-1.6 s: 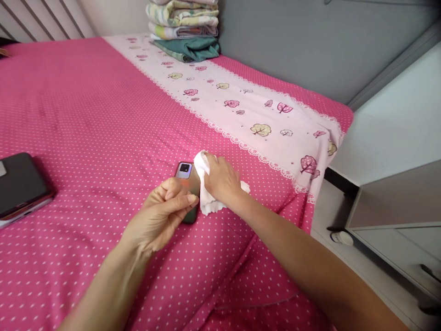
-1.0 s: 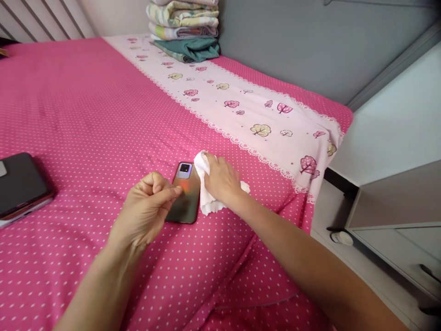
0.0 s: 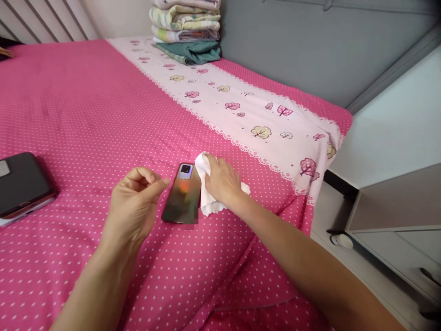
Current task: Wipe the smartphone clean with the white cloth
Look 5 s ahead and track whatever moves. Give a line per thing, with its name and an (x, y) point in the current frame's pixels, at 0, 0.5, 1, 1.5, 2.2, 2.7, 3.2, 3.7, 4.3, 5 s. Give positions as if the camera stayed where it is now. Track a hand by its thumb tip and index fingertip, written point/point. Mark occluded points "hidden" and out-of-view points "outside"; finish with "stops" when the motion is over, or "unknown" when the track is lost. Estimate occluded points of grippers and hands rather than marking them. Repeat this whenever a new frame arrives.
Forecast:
left hand: (171, 182)/(152, 183) (169, 174)/(161, 172) (185, 193)/(177, 195) (181, 194)/(167, 205) (176, 187)/(162, 206) (173, 186)/(160, 201) (169, 182)/(157, 198) (162, 178)/(153, 194) (165, 180)/(154, 199) (159, 176)/(149, 196)

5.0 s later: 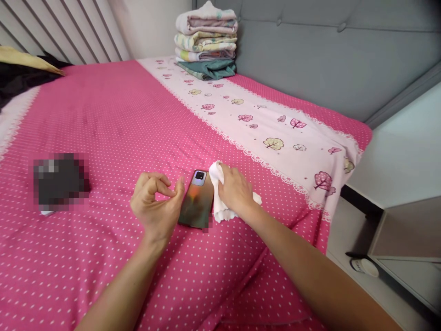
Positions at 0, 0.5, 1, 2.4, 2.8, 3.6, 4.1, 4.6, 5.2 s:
left hand: (181, 179)/(173, 197) (182, 180)/(173, 197) (179, 179)/(181, 173) (165, 173)/(176, 182) (165, 173)/(175, 186) (164, 175)/(172, 191) (165, 177)/(174, 191) (165, 174)/(175, 188) (161, 172)/(172, 185)

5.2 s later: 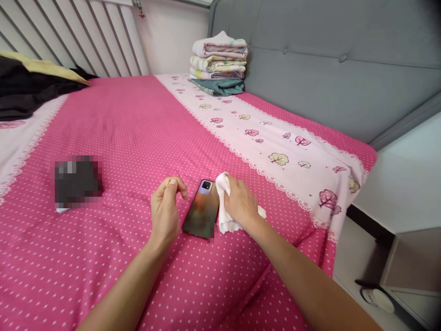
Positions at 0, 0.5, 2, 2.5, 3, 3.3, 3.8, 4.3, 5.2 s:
white cloth: (227, 208) (226, 208) (228, 208) (228, 208) (227, 209) (229, 214) (229, 245) (217, 233) (228, 259)
right hand: (229, 192)/(227, 176) (229, 191)/(227, 176) (228, 192)/(227, 176) (228, 192)/(227, 177) (228, 193)/(225, 177) (226, 197)/(216, 182) (210, 231)/(194, 221) (206, 217)/(190, 204) (211, 248)/(193, 251)

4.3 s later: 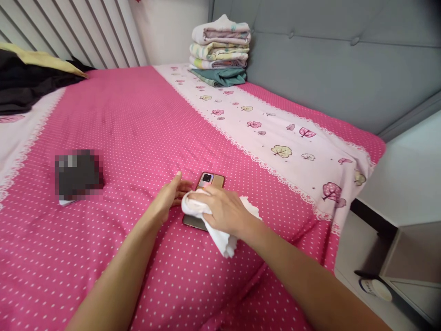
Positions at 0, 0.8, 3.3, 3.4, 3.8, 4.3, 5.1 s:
white cloth: (218, 225) (228, 250) (195, 222) (185, 229) (182, 236) (235, 175) (237, 168)
left hand: (184, 171)/(193, 186) (194, 178)/(194, 194) unknown
right hand: (206, 210)/(190, 196) (211, 240)/(193, 242) (193, 221)/(170, 207) (186, 224)/(162, 219) (176, 236)/(153, 237) (241, 182)/(243, 156) (243, 172)/(245, 147)

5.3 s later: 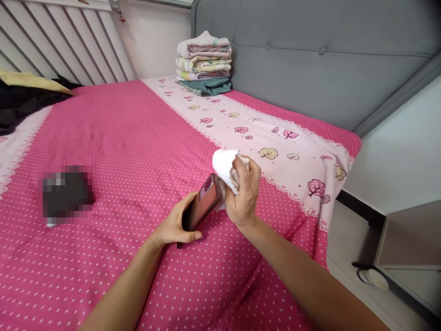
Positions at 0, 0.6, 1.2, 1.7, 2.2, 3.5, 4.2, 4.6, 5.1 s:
smartphone with iridescent back: (200, 207) (198, 208) (191, 208) (185, 203) (173, 197) (159, 200) (154, 198) stops
white cloth: (225, 173) (218, 178) (215, 209) (217, 215) (217, 216) (216, 221) (214, 233) (208, 225) (213, 225)
left hand: (200, 235)/(202, 192) (197, 236)/(201, 193) (193, 229)/(202, 195) (186, 217)/(197, 191) (164, 198)/(194, 192) (144, 190)/(167, 180) (129, 187)/(160, 184) (132, 187)/(159, 187) (132, 188)/(158, 187)
right hand: (232, 179)/(231, 155) (223, 181)/(219, 158) (212, 193)/(200, 178) (208, 198)/(198, 182) (210, 199)/(197, 183) (209, 206)/(191, 194) (200, 218)/(192, 200) (199, 206)/(197, 186) (204, 202)/(205, 189)

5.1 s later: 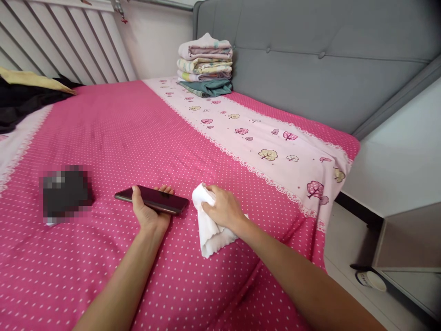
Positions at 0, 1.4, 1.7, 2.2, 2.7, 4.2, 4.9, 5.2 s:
smartphone with iridescent back: (153, 200) (153, 200) (153, 200) (152, 200) (152, 200) (153, 200) (156, 193) (158, 185)
white cloth: (212, 225) (212, 225) (212, 225) (212, 225) (212, 225) (210, 228) (205, 230) (203, 230)
left hand: (133, 188)/(158, 187) (132, 188)/(159, 187) (132, 188)/(159, 187) (132, 188)/(159, 187) (132, 188)/(159, 186) (133, 188)/(158, 187) (133, 178)/(160, 178) (138, 168)/(169, 168)

